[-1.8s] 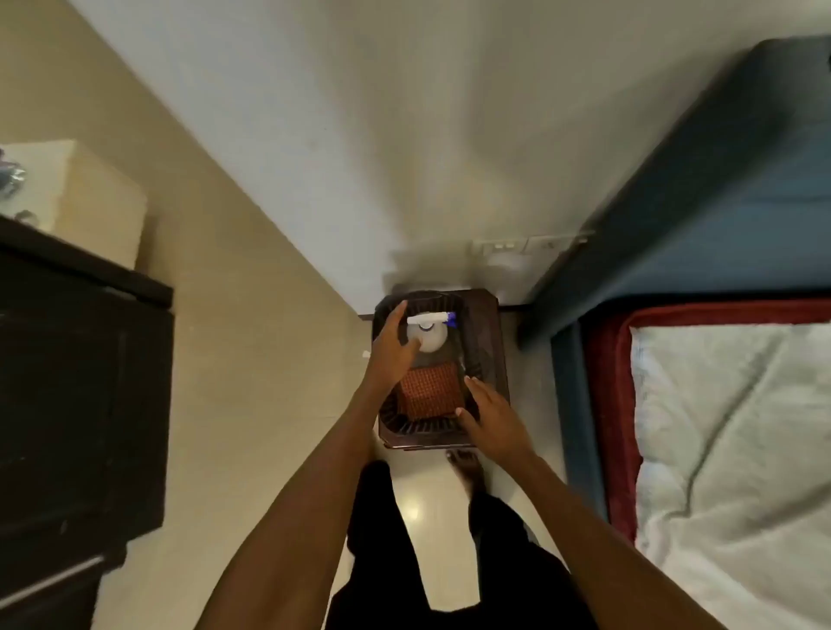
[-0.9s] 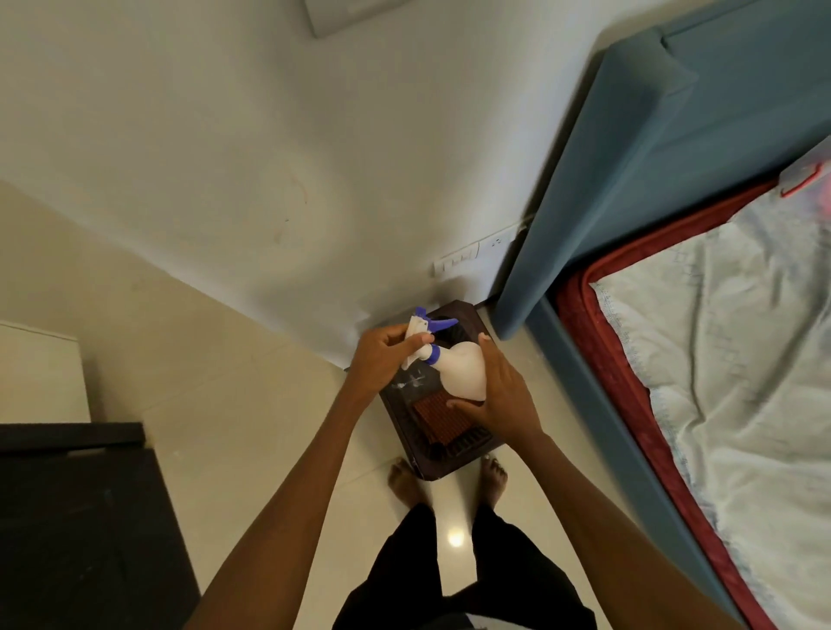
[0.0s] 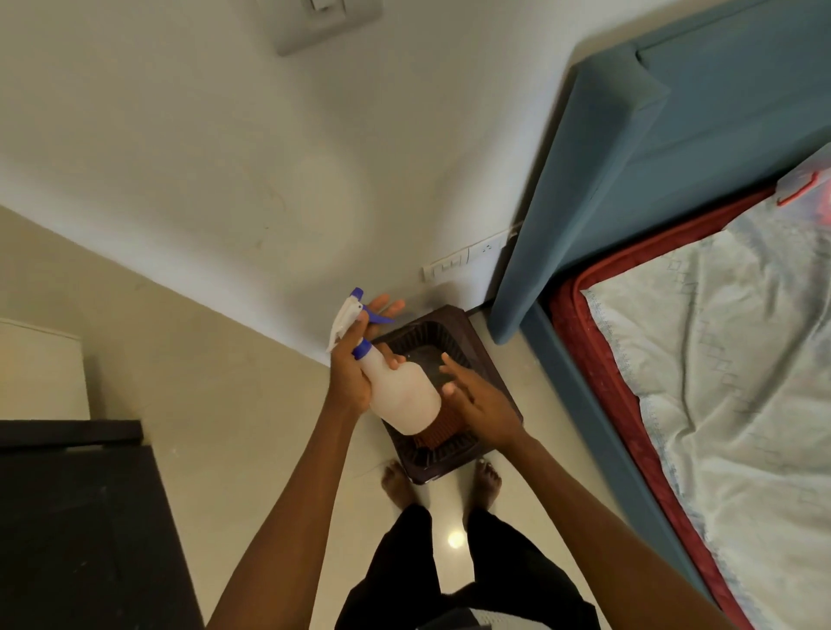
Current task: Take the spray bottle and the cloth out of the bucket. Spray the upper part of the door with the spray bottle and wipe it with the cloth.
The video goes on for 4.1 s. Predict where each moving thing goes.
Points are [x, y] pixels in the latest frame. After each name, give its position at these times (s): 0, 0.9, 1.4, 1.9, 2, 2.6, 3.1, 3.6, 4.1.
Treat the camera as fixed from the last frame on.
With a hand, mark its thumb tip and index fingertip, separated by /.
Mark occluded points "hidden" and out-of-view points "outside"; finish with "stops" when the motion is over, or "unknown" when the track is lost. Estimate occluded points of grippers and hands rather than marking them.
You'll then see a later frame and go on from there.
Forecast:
white spray bottle with blue trigger: [393, 384] [339, 434] [311, 443] [164, 598] outside outside hidden hidden hidden
red checkered cloth: [441, 426] [424, 423] [371, 365] [74, 533] outside outside hidden hidden hidden
left hand: [366, 317]/[388, 306] [335, 379]/[340, 366] [299, 375]/[309, 367] [6, 560]/[57, 503] outside outside unknown
right hand: [439, 387]/[442, 353] [430, 421]/[421, 389] [375, 375]/[373, 358] [64, 537]/[12, 469] outside outside unknown

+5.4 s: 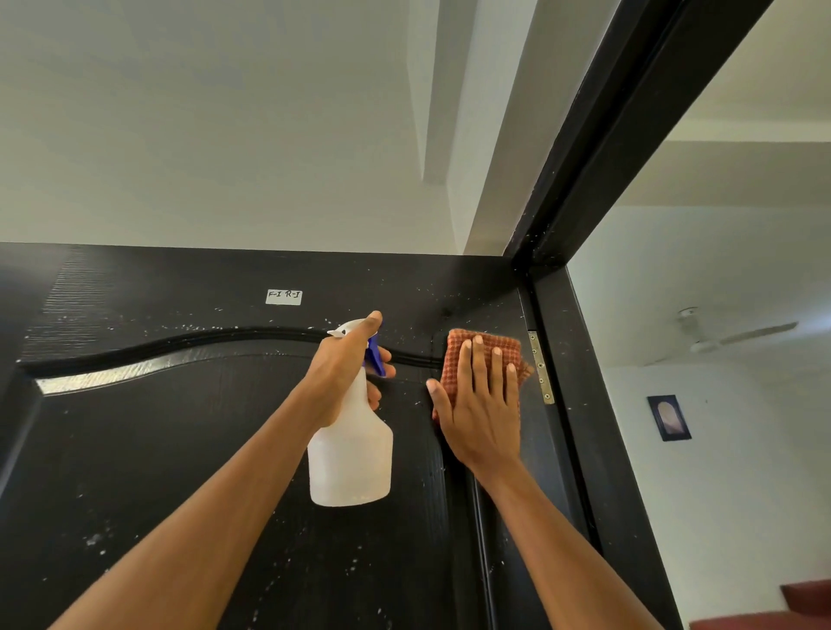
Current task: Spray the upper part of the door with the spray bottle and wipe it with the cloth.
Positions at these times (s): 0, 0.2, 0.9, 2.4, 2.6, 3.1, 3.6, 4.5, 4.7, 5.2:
white spray bottle with blue trigger: [351, 435] [318, 430] [283, 417] [210, 424] [169, 421] [82, 430] [21, 438] [88, 477] [89, 483] outside
red checkered cloth: [483, 369] [446, 322] [418, 276] [385, 329] [349, 324] [274, 296] [192, 290] [332, 369] [249, 362] [221, 360]
left hand: [379, 314]/[385, 341] [350, 306]/[357, 339] [316, 287]/[327, 323] [240, 290]/[251, 327] [208, 285]/[219, 312] [120, 293]/[139, 325] [59, 290]/[91, 315] [139, 330]/[164, 370] [135, 337]/[161, 378] [16, 321]/[46, 355]
right hand: [435, 382]/[469, 346] [399, 324]/[434, 291] [370, 276]/[395, 247] [342, 337]/[372, 301] [298, 321]/[343, 295] [246, 302]/[268, 266] [153, 307]/[166, 266] [282, 368]/[307, 346] [221, 373]/[235, 341] [174, 359]/[201, 322]

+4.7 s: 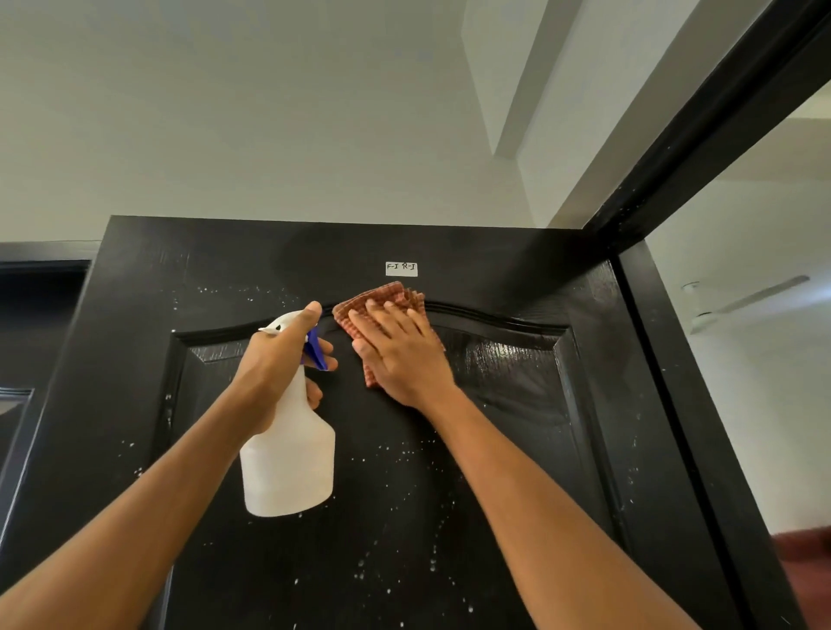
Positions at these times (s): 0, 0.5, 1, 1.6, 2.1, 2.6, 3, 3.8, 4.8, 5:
white spray bottle with blue trigger: [288, 438] [184, 440] [72, 456] [61, 437] outside outside outside outside [204, 482] [212, 462]
red checkered cloth: [386, 330] [363, 328] [341, 275] [181, 308] [230, 242] [121, 289] [202, 304] [364, 342] [445, 339] [430, 351]
left hand: [317, 304]/[326, 344] [223, 289]/[235, 322] [121, 298]/[136, 329] [91, 286]/[103, 313] [19, 253]/[37, 284] outside/[20, 321] outside/[20, 351] [58, 363]/[90, 401] [238, 325]/[251, 365] [237, 309]/[254, 342]
right hand: [367, 340]/[366, 311] [324, 327]/[338, 292] [302, 273]/[325, 242] [132, 337]/[120, 297] [169, 230]/[208, 203] [74, 304]/[77, 261] [131, 315]/[162, 273] [317, 327]/[355, 308] [408, 343]/[436, 315] [384, 362]/[414, 328]

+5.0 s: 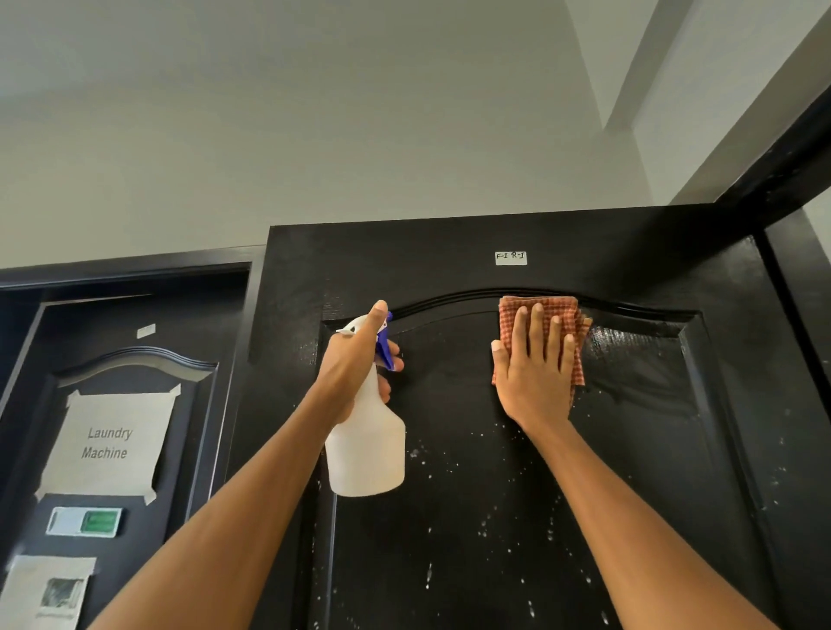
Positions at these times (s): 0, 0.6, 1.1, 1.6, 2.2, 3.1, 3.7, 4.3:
white spray bottle with blue trigger: [365, 426] [296, 470] [305, 473] [223, 508] [206, 575] [115, 538] [122, 547] [172, 580]
red checkered cloth: [541, 338] [378, 348] [552, 328] [408, 348] [363, 483] [271, 480] [280, 397] [364, 383]
left hand: [379, 303]/[388, 330] [315, 333]/[329, 371] [326, 339]/[338, 364] [258, 364]/[269, 395] [247, 405]/[262, 450] [175, 384]/[192, 425] [166, 396]/[193, 433] [220, 420]/[238, 454]
right hand: [496, 347]/[524, 316] [344, 370]/[341, 340] [521, 320]/[534, 297] [361, 363]/[373, 331] [332, 526]/[320, 478] [230, 523]/[211, 487] [243, 426]/[240, 383] [331, 407]/[339, 367]

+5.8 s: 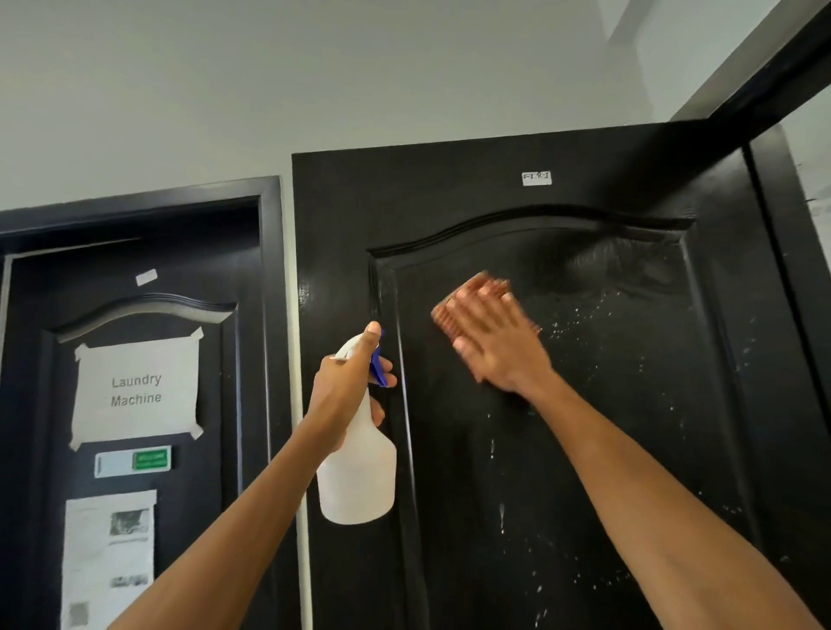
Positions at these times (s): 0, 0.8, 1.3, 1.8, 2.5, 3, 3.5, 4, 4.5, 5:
white spray bottle with blue trigger: [356, 453] [404, 418] [438, 406] [486, 421] [590, 423] [650, 393] [688, 387] [689, 389] [687, 456] [625, 462]
red checkered cloth: [484, 317] [523, 266] [456, 271] [571, 256] [699, 294] [718, 239] [742, 314] [751, 266] [750, 389] [700, 379]
left hand: [375, 325]/[387, 354] [408, 299]/[411, 317] [432, 285]/[440, 318] [486, 298]/[494, 326] [590, 305]/[586, 332] [663, 284]/[659, 317] [700, 278]/[699, 313] [698, 285]/[699, 315] [671, 350]/[674, 380] [611, 351]/[614, 387]
right hand: [469, 331]/[469, 291] [503, 273]/[507, 238] [425, 283]/[420, 253] [554, 258]/[557, 228] [675, 291]/[686, 261] [709, 245]/[716, 210] [724, 323]/[725, 283] [730, 274]/[750, 243] [720, 390]/[726, 354] [663, 395]/[671, 355]

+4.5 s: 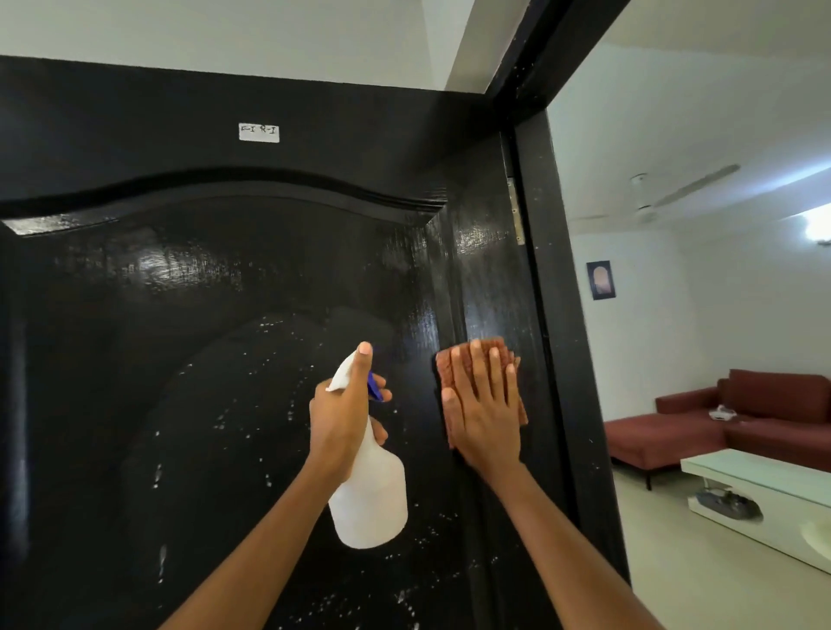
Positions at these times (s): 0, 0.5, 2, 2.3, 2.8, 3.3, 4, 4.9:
white spray bottle with blue trigger: [366, 473] [290, 487] [10, 610] outside outside outside outside [407, 586]
red checkered cloth: [479, 387] [428, 377] [392, 346] [214, 399] [305, 465] [199, 574] [441, 380] [519, 390]
left hand: [366, 348]/[382, 382] [289, 351]/[313, 392] [18, 437]/[77, 469] outside outside/[11, 569] outside [244, 492]/[274, 520] [400, 452]/[416, 478]
right hand: [451, 389]/[465, 349] [388, 397]/[406, 351] [358, 330]/[393, 301] [149, 425]/[176, 371] [272, 488]/[282, 433] outside/[153, 585] [408, 383]/[425, 342] [501, 378]/[530, 350]

